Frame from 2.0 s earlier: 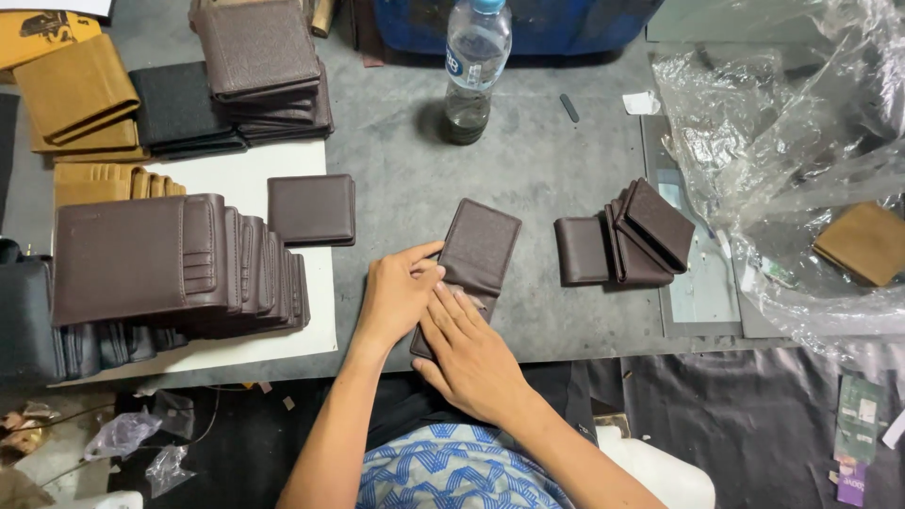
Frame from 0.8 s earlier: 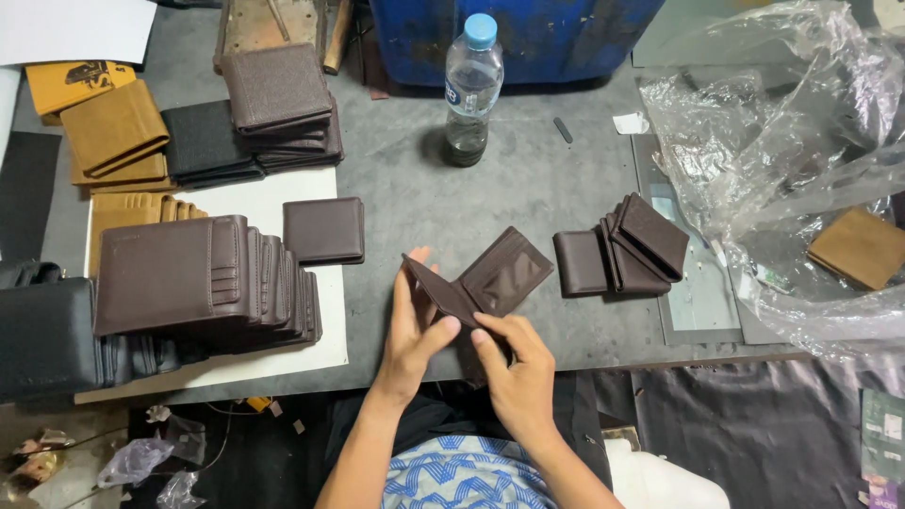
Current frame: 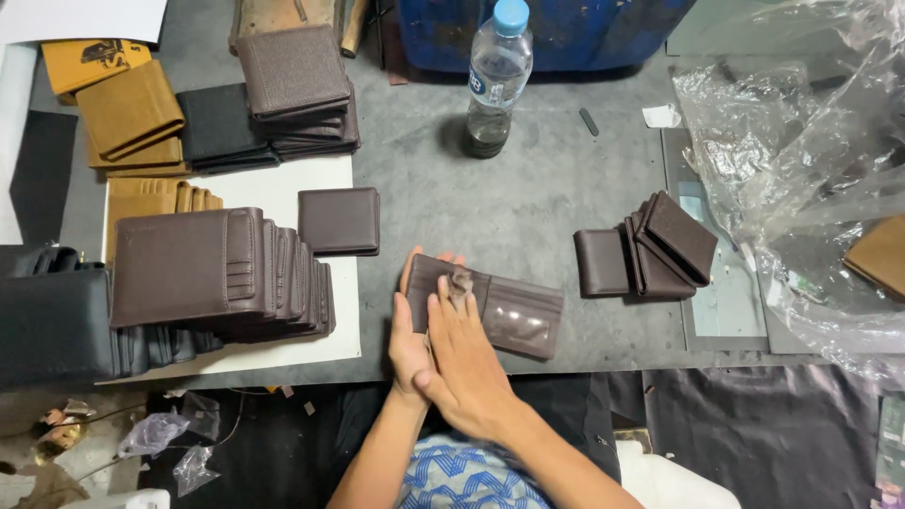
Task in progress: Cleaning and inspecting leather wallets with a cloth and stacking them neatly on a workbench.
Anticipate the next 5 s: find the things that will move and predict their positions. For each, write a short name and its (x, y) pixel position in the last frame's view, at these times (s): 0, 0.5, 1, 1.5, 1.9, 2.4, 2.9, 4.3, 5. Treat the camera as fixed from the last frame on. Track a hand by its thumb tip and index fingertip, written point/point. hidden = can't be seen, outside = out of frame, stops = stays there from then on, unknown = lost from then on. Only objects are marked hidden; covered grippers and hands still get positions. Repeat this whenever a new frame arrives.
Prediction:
dark brown leather wallet: (484, 307) (447, 293) (483, 288) (466, 294) (460, 295) (425, 284) (452, 316) (282, 53) (287, 51)
small beige cloth: (458, 286) (483, 281) (561, 338) (511, 354) (495, 366) (485, 332) (498, 262) (352, 67) (436, 238)
left hand: (401, 294)/(419, 252) (351, 292)/(380, 244) (484, 300)/(457, 247) (447, 284)/(443, 264) (447, 307)/(435, 276) (409, 295)/(411, 285) (431, 290)/(443, 268) (404, 277)/(416, 272) (423, 297)/(420, 303)
right hand: (418, 368)/(433, 289) (452, 336)/(463, 290) (576, 327)/(563, 313) (513, 311)/(506, 300) (494, 317)/(490, 326) (470, 287)/(469, 282) (466, 257)/(465, 276) (307, 59)/(344, 44) (411, 226)/(405, 223)

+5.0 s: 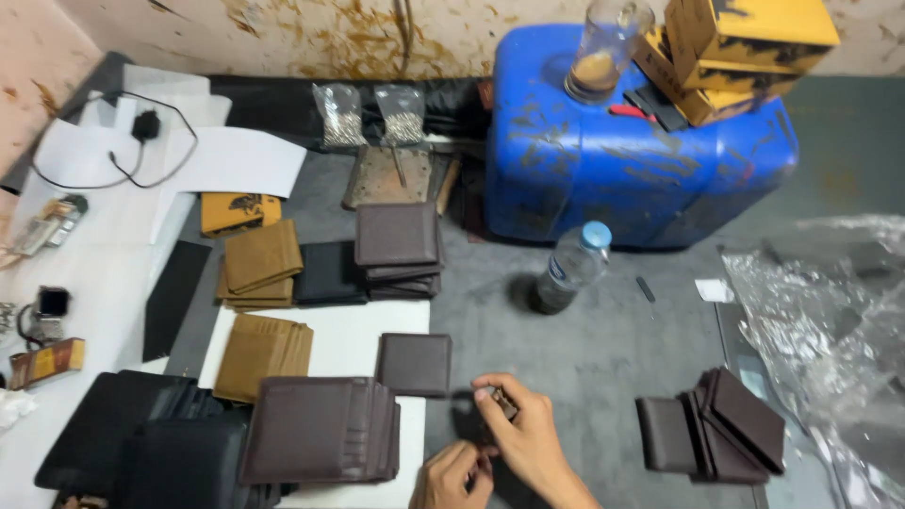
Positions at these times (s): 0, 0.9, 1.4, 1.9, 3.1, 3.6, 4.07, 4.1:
dark brown leather wallet: (721, 455) (695, 444) (698, 453) (543, 487) (496, 444) (524, 460) (523, 485) (525, 488)
small beige cloth: (502, 404) (747, 494) outside outside (507, 461) (574, 508) (547, 482) (542, 486)
left hand: (483, 459)/(480, 465) (591, 496)/(606, 500) (580, 496)/(593, 494) (542, 497)/(560, 457) (453, 445)/(490, 405) (486, 452)/(489, 402) (500, 449)/(541, 421) (498, 452)/(542, 423)
right hand: (480, 392)/(473, 386) (703, 470)/(755, 468) (724, 498)/(740, 484) outside/(597, 484) outside/(491, 490) (590, 498)/(572, 469) outside outside

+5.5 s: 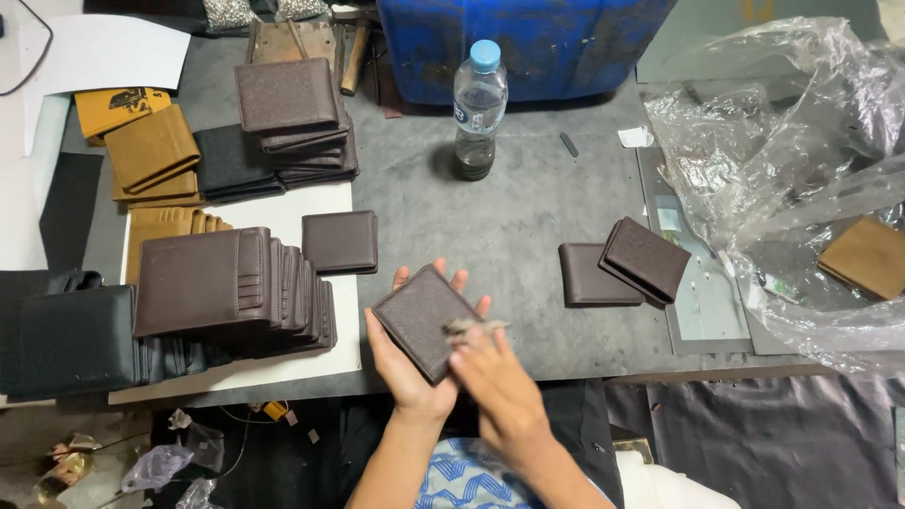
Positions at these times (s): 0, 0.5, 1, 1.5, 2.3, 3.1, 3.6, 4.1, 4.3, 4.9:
dark brown leather wallet: (427, 322) (479, 339) (462, 309) (474, 304) (466, 326) (459, 326) (459, 328) (469, 334) (474, 338) (480, 314)
small beige cloth: (471, 331) (533, 376) (524, 392) (565, 341) (463, 282) (431, 255) (435, 286) (446, 343) (452, 343) (572, 331)
left hand: (368, 309)/(405, 277) (452, 358)/(462, 294) (388, 296)/(400, 297) (409, 299)/(418, 291) (440, 266)/(435, 254) (408, 266)/(412, 248) (396, 270)/(415, 251) (430, 269)/(438, 253) (463, 273)/(473, 273) (493, 298)/(475, 264)
right hand: (492, 379)/(457, 357) (551, 338)/(527, 318) (526, 339)/(524, 327) (543, 323)/(540, 333) (479, 292)/(467, 279) (443, 270)/(436, 266) (446, 297)/(444, 296) (460, 345)/(445, 344) (462, 343)/(455, 342) (589, 332)/(579, 325)

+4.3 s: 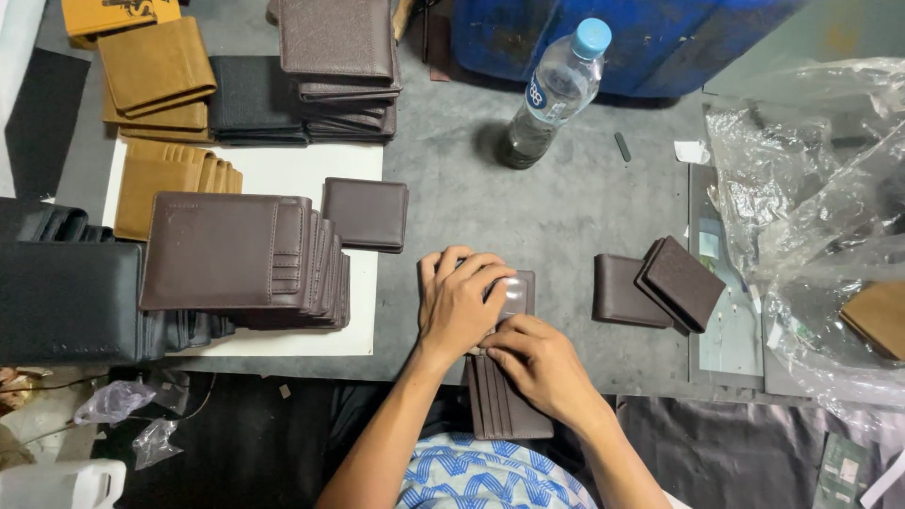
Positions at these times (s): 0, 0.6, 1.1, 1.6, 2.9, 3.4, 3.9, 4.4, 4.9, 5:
dark brown leather wallet: (503, 346) (509, 320) (522, 317) (483, 311) (484, 308) (482, 294) (487, 307) (486, 295) (485, 306) (483, 307)
small beige cloth: (479, 348) (611, 357) (521, 349) (498, 311) (519, 329) (481, 316) (508, 353) (477, 339) (499, 357) (479, 343)
left hand: (501, 275)/(511, 276) (525, 304)/(512, 266) (493, 283)/(497, 272) (480, 292)/(469, 302) (476, 283)/(461, 294) (476, 285)/(461, 297) (473, 287)/(462, 289) stops
right hand: (491, 350)/(482, 347) (629, 362)/(619, 353) (548, 357)/(539, 348) (509, 307)/(510, 304) (530, 321)/(537, 326) (483, 313)/(490, 317) (515, 346)/(520, 348) (487, 330)/(492, 331) (507, 348)/(512, 350) (489, 335)/(494, 337)

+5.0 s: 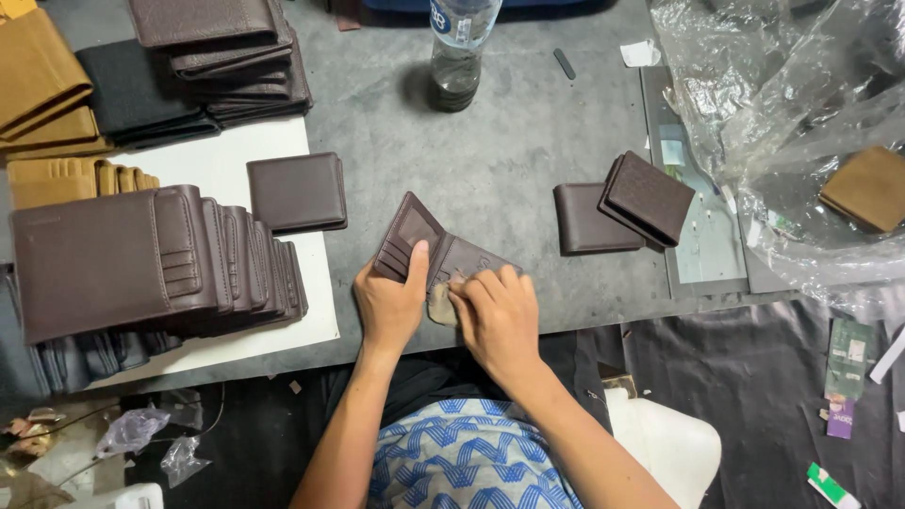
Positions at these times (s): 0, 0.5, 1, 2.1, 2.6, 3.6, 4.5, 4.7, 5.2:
small beige cloth: (443, 301) (470, 316) (468, 271) (466, 301) (463, 274) (463, 276) (461, 276) (462, 276) (395, 280)
left hand: (421, 246)/(413, 250) (423, 245)/(413, 252) (422, 244)/(412, 250) (396, 257)/(381, 233) (411, 255)/(386, 218) (410, 255)/(385, 218) (413, 255)/(388, 218) (402, 257)/(390, 218) (372, 255)/(383, 215)
right hand: (451, 291)/(457, 291) (479, 305)/(486, 305) (477, 256)/(485, 260) (483, 301)/(481, 294) (478, 260)/(478, 257) (476, 262)/(478, 258) (479, 262)/(479, 259) (483, 261)/(482, 258) (405, 280)/(396, 276)

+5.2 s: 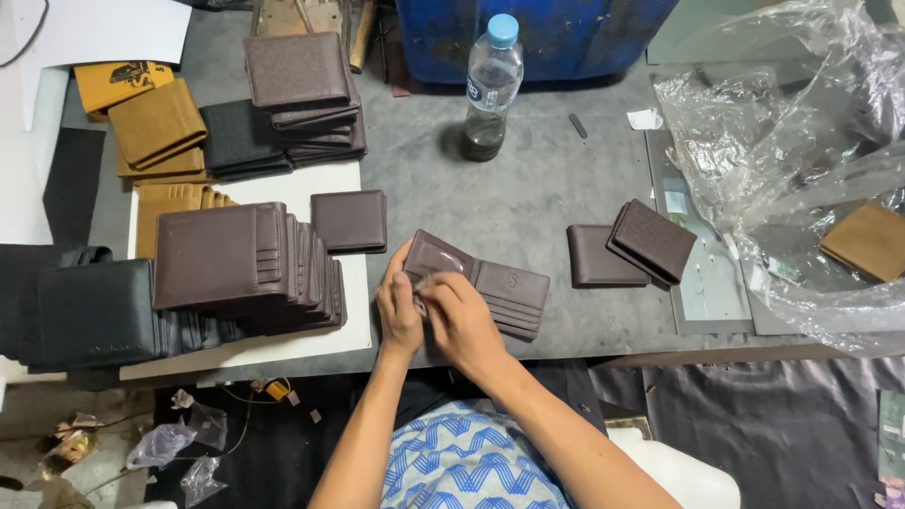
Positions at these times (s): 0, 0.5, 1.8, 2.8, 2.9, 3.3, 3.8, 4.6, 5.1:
dark brown leather wallet: (475, 286) (471, 276) (462, 277) (475, 285) (477, 284) (479, 277) (427, 302) (444, 311) (435, 300)
small beige cloth: (421, 296) (473, 267) (527, 261) (526, 279) (530, 273) (500, 266) (463, 257) (471, 286) (528, 388)
left hand: (403, 274)/(415, 242) (429, 268)/(436, 246) (376, 274)/(394, 250) (432, 284)/(442, 270) (440, 283)/(449, 271) (458, 280)/(438, 260) (398, 273)/(439, 238) (411, 283)/(449, 245) (406, 264)/(427, 259)
right hand: (430, 297)/(423, 292) (486, 257)/(485, 258) (546, 270)/(544, 262) (542, 269)/(537, 261) (546, 269)/(543, 259) (496, 286)/(505, 259) (437, 338)/(444, 292) (480, 320)/(453, 306) (520, 353)/(507, 366)

